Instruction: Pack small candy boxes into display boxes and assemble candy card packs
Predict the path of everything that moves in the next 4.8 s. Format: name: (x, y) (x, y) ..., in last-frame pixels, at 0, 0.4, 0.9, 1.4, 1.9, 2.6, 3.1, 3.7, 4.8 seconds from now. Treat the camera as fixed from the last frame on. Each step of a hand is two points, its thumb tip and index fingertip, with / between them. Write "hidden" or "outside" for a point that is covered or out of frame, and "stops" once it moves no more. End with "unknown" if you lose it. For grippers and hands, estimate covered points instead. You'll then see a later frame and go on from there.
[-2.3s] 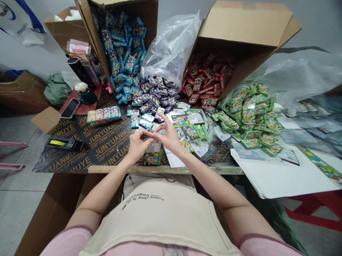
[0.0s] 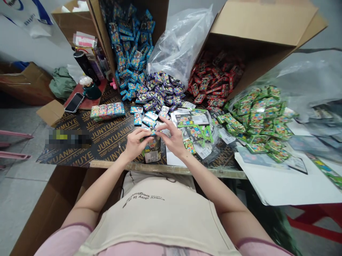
filled candy card pack: (152, 149) (154, 149) (155, 149) (154, 150) (154, 150) (102, 106) (109, 107) (107, 109) (107, 109)
green and black candy card sleeve: hidden hidden hidden hidden hidden hidden hidden (194, 123) (160, 141)
left hand: (153, 137)/(153, 135) (157, 138)/(158, 136) (153, 138)/(157, 138) (151, 139)/(152, 139) (156, 137)/(152, 136) (112, 111)/(114, 101) (115, 116)/(118, 98) (158, 134)/(158, 123) (154, 132)/(165, 140)
right hand: (157, 132)/(158, 117) (159, 133)/(164, 115) (165, 125)/(166, 128) (151, 132)/(155, 135) (152, 132)/(155, 132) (176, 127)/(172, 129) (197, 132)/(191, 134) (182, 129)/(187, 114) (177, 146)/(167, 140)

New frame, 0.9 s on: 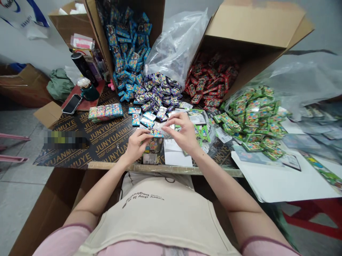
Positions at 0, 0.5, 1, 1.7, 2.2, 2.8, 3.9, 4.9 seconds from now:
filled candy card pack: (153, 149) (151, 149) (152, 150) (100, 106) (107, 108) (105, 110) stops
green and black candy card sleeve: hidden hidden hidden hidden hidden (192, 122) (158, 141) (151, 146)
left hand: (151, 138)/(155, 138) (149, 139)/(150, 139) (154, 137)/(150, 136) (110, 112)/(112, 102) (113, 116)/(116, 98) (156, 134)/(156, 123) (152, 132)/(163, 140) (152, 143)/(167, 138)
right hand: (162, 125)/(164, 128) (149, 132)/(153, 134) (149, 132)/(153, 132) (173, 127)/(170, 129) (194, 132)/(189, 134) (180, 129)/(184, 114) (175, 145)/(165, 139) (157, 145)/(161, 150)

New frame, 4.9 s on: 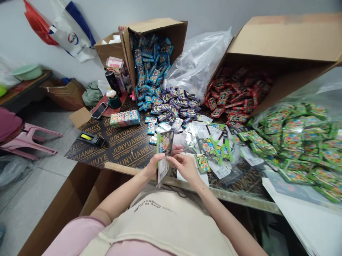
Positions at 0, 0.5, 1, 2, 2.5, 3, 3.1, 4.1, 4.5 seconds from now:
green and black candy card sleeve: (164, 155) (174, 158) (161, 167) (161, 148) (168, 151) (163, 148) (168, 149) (171, 158) (171, 158)
left hand: (164, 152)/(180, 150) (172, 171)/(179, 156) (168, 161)/(171, 158) (161, 148)/(161, 151) (163, 153)/(168, 156) (160, 148)/(158, 153) (164, 152)/(162, 149) (160, 139)/(171, 145) (167, 140)/(173, 146)
right hand: (169, 155)/(174, 161) (172, 158)/(179, 157) (171, 153)/(177, 136) (168, 159)/(168, 153) (168, 154)/(168, 148) (164, 163)/(164, 154) (166, 162)/(167, 157) (185, 140)/(177, 144) (182, 142)/(178, 145)

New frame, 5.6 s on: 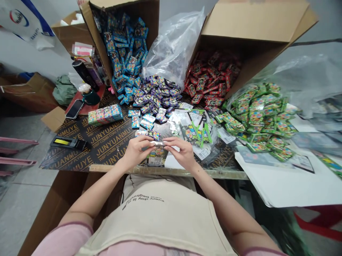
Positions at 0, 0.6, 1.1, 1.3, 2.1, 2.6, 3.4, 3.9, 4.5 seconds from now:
green and black candy card sleeve: (157, 151) (142, 142) (127, 152) (128, 151) (124, 149) (128, 150) stops
blue candy packet: (136, 122) (136, 122) (136, 122) (135, 122) (145, 135) (155, 142) (155, 147) (154, 149) (156, 148)
left hand: (157, 148)/(156, 148) (123, 136)/(118, 130) (142, 157)/(138, 139) (145, 157)/(138, 139) (139, 153)/(135, 136) (142, 155)/(139, 135) (143, 157)/(142, 136) (141, 157)/(138, 132) (140, 158)/(139, 128)
right hand: (165, 146)/(164, 146) (155, 143)/(156, 137) (137, 130)/(137, 121) (137, 128)/(133, 116) (143, 144)/(145, 123) (156, 152)/(156, 134) (156, 158)/(156, 140) (154, 157)/(151, 140) (158, 159)/(156, 133)

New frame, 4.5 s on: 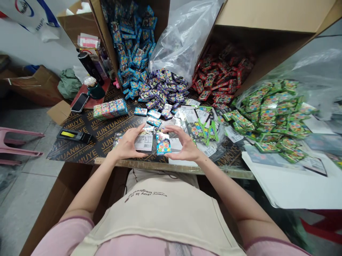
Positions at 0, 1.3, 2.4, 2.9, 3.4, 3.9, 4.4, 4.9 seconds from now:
green and black candy card sleeve: (135, 143) (135, 142) (134, 150) (134, 150) (136, 149) (136, 147) (136, 144) (137, 144)
purple candy packet: hidden (166, 130) (154, 141) (156, 147) (160, 145) stops
left hand: (146, 153)/(146, 123) (148, 149)/(141, 125) (155, 135)/(154, 137) (159, 142)/(153, 147) (144, 160)/(146, 140) (144, 157)/(145, 137) (143, 153)/(143, 131) (142, 154)/(143, 129)
right hand: (164, 155)/(163, 129) (159, 131)/(157, 122) (154, 153)/(159, 126) (157, 157)/(157, 135) (160, 155)/(161, 134) (160, 154)/(162, 133) (159, 153)/(157, 135) (160, 157)/(159, 135)

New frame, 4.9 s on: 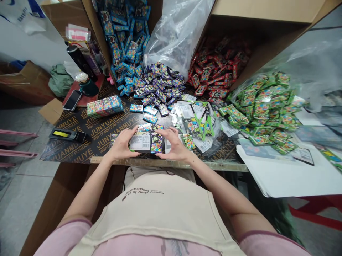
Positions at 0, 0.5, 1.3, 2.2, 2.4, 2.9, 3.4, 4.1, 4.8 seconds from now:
green and black candy card sleeve: (133, 142) (132, 141) (134, 140) (142, 146) (141, 145) (139, 145) (139, 145) (139, 138) (142, 144)
red candy packet: hidden hidden hidden (206, 88) (202, 82) (162, 127) (164, 130) (167, 133) (165, 144)
left hand: (139, 151)/(139, 126) (138, 152)/(139, 125) (143, 149)/(139, 122) (150, 151)/(150, 136) (150, 151)/(150, 136) (161, 131)/(161, 133) (158, 145)/(157, 138) (142, 148)/(143, 127) (144, 152)/(144, 130)
right hand: (157, 154)/(154, 131) (162, 154)/(156, 133) (156, 151)/(155, 131) (201, 92)/(201, 87) (204, 85)/(200, 86) (169, 121)/(164, 118) (162, 139)/(165, 120) (162, 145)/(164, 125) (165, 155)/(162, 131)

